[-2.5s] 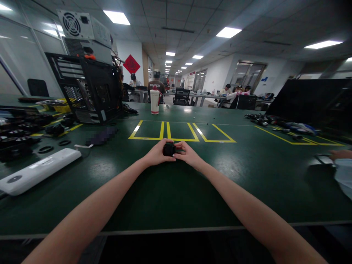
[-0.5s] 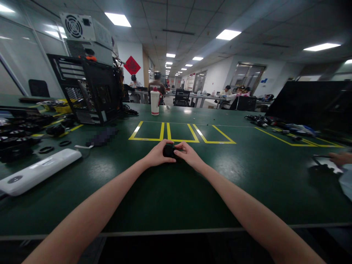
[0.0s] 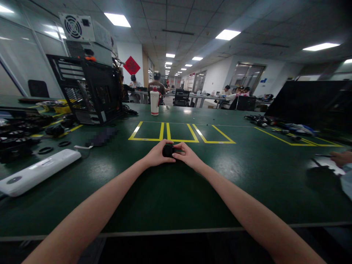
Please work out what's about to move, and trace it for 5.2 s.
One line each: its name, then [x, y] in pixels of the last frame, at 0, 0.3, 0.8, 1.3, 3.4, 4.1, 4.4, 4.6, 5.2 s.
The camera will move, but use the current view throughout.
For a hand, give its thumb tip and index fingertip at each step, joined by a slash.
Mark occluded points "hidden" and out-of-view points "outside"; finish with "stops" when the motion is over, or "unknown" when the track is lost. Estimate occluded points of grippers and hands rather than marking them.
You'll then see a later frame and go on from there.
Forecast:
small black cylindrical part: [168, 150] [168, 151] [168, 151] [168, 150] [63, 229] [85, 188] [92, 176] [149, 161] [166, 152]
right hand: [174, 155]/[174, 148] [174, 151]/[173, 146] [175, 150]/[175, 148] [175, 154]/[175, 149] outside/[67, 205] [143, 222]/[141, 190] [170, 174]/[167, 168] [164, 162]/[162, 154] [172, 153]/[170, 149]

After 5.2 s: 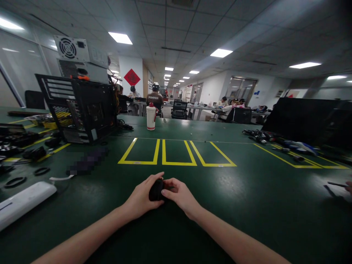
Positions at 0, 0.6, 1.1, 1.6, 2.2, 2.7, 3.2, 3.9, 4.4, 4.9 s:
small black cylindrical part: [157, 190] [155, 192] [153, 197] [153, 201] stops
left hand: [162, 201]/[166, 174] [159, 204]/[163, 177] [158, 209]/[162, 183] [160, 214]/[162, 186] stops
right hand: [164, 192]/[162, 184] [162, 195]/[161, 182] [161, 195]/[160, 188] [160, 200]/[160, 194] [160, 201]/[161, 193] [160, 203]/[159, 192] [160, 199]/[160, 190] [160, 203]/[159, 192] [161, 200]/[160, 192] [160, 202]/[161, 194]

